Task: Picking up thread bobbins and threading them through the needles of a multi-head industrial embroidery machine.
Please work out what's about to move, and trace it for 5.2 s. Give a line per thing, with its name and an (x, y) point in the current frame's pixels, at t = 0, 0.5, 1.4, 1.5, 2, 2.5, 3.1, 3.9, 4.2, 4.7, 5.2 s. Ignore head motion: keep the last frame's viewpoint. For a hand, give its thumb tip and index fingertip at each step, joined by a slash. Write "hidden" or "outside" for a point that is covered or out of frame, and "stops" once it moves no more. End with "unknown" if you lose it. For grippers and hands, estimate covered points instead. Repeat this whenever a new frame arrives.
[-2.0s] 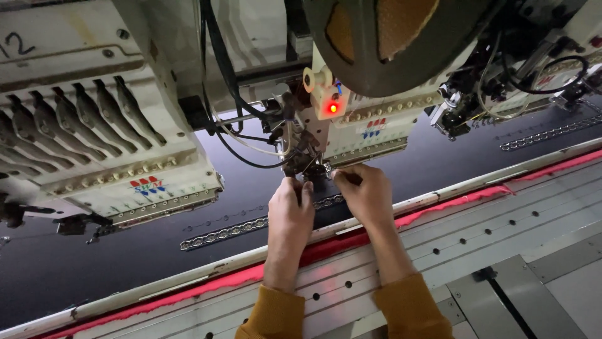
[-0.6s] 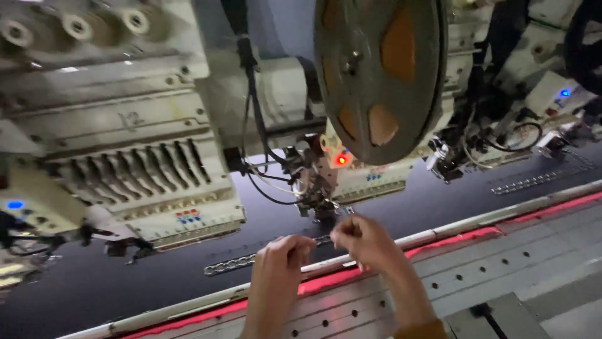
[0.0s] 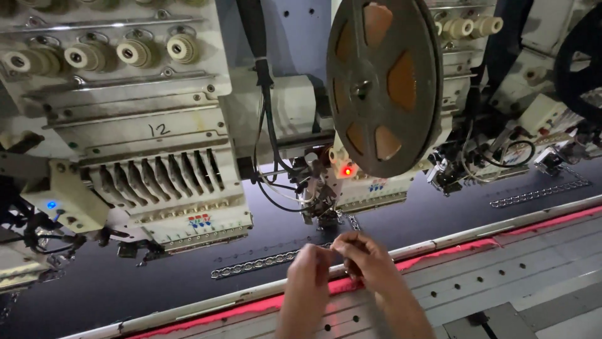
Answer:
thin embroidery thread: (330, 248) (334, 245) (330, 261) (320, 255) (336, 235) (339, 232) (336, 233) (334, 238) (336, 242) (334, 246) (337, 224)
left hand: (324, 265)/(329, 266) (322, 274)/(338, 271) (328, 270)/(336, 277) (316, 259)/(315, 271) (329, 236)/(335, 233) (256, 252)/(272, 235) (330, 229)/(327, 254) (330, 235)/(328, 249) (325, 242)/(331, 244) (323, 237)/(325, 249) (304, 232)/(303, 248)
right hand: (339, 249)/(334, 245) (343, 246)/(335, 248) (349, 233)/(311, 286) (321, 252)/(312, 276) (340, 238)/(333, 239) (351, 237)/(342, 236) (343, 238)/(334, 234) (341, 240)/(336, 240) (341, 243)/(337, 242) (336, 250)/(337, 251) (339, 224)/(341, 221)

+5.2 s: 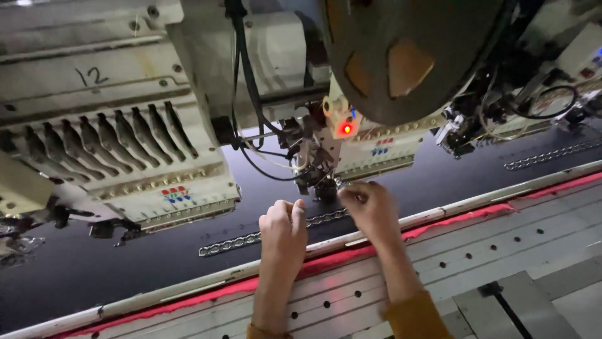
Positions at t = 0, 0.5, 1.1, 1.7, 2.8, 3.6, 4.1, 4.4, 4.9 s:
left hand: (299, 204)/(299, 220) (305, 207)/(303, 222) (306, 209)/(304, 223) (308, 211)/(305, 221) (315, 216)/(312, 216) (315, 219)/(314, 210) (329, 215)/(329, 192) (338, 208)/(335, 181) (334, 210)/(332, 189)

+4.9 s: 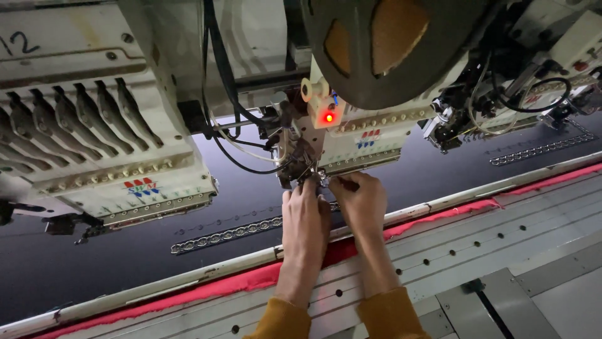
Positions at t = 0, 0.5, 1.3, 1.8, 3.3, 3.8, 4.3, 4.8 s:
thin embroidery thread: (325, 181) (325, 181) (325, 181) (325, 181) (312, 198) (307, 205) (307, 194) (309, 203)
left hand: (318, 204)/(316, 182) (319, 204)/(317, 184) (319, 205)/(316, 184) (324, 203)/(320, 181) (303, 224)/(303, 225) (281, 194)/(290, 197) (301, 215)/(312, 212) (301, 201)/(313, 195)
right hand: (327, 180)/(334, 181) (327, 181)/(333, 182) (325, 180)/(332, 181) (328, 182)/(332, 179) (315, 192)/(325, 202) (324, 216)/(321, 215) (317, 186)/(312, 184) (320, 218)/(318, 220)

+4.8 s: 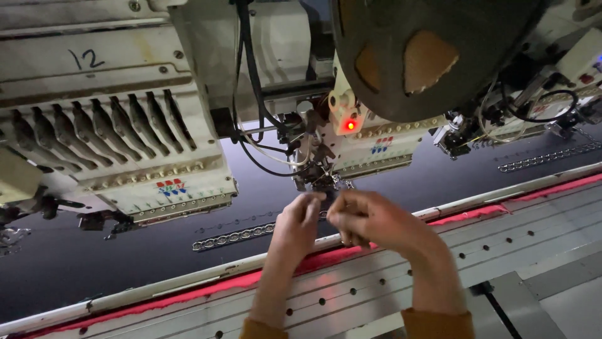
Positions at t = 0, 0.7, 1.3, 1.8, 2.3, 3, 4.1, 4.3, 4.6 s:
thin embroidery thread: (325, 207) (315, 218) (317, 201) (321, 198) (324, 203) (319, 205) (340, 188) stops
left hand: (317, 205)/(327, 199) (312, 228)/(312, 236) (310, 201)/(313, 197) (301, 190)/(310, 212) (315, 194)/(318, 211) (315, 204)/(314, 205) (302, 197)/(303, 204) (303, 198)/(301, 205) (306, 201)/(302, 207)
right hand: (336, 222)/(334, 224) (333, 179)/(296, 230) (326, 204)/(322, 205) (333, 200)/(326, 198) (331, 205)/(325, 206) (329, 205)/(322, 205) (343, 188)/(345, 188) stops

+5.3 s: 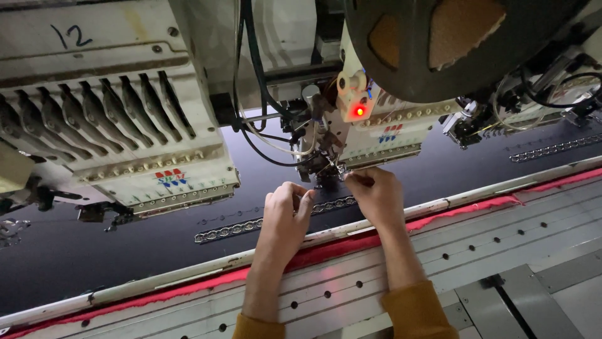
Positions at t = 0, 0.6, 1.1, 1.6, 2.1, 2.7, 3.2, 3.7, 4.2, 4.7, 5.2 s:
thin embroidery thread: (343, 177) (343, 177) (343, 175) (343, 177) (342, 173) (341, 174) (326, 181) (319, 187) (334, 194) (336, 196) (340, 200)
left hand: (313, 193)/(309, 198) (312, 194)/(309, 198) (315, 200)/(316, 195) (338, 196)/(338, 175) (338, 184)/(336, 179) (338, 181)/(331, 184) (292, 186)/(299, 191) (266, 208)/(270, 205) (340, 231)/(338, 227) (337, 225)/(337, 223) (338, 241)/(337, 238)
right hand: (346, 176)/(348, 177) (345, 178)/(349, 178) (346, 175)/(349, 175) (344, 175)/(347, 173) (351, 173)/(350, 175) (355, 174)/(349, 173) (357, 185)/(348, 173) (352, 193)/(341, 176) (351, 183)/(337, 174) (356, 186)/(344, 176) (349, 177)/(347, 179)

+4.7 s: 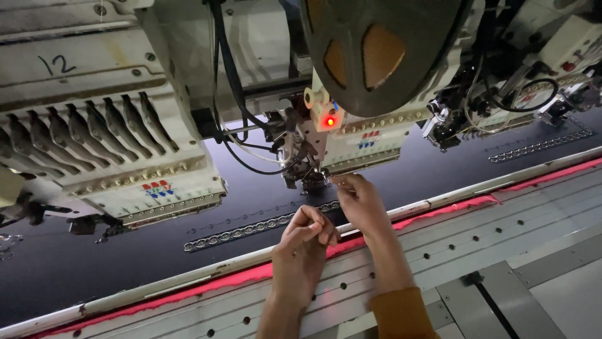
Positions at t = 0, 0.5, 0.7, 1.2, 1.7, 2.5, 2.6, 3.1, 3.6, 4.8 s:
thin embroidery thread: (320, 202) (323, 205) (331, 205) (333, 190) (326, 223) hidden hidden hidden hidden hidden
left hand: (319, 229)/(318, 227) (318, 245)/(318, 241) (332, 250)/(330, 244) (329, 239)/(327, 233) (329, 258)/(330, 251) unknown
right hand: (340, 192)/(329, 182) (333, 183)/(333, 185) (332, 193)/(339, 204) (356, 164)/(341, 155) (356, 182)/(353, 172) unknown

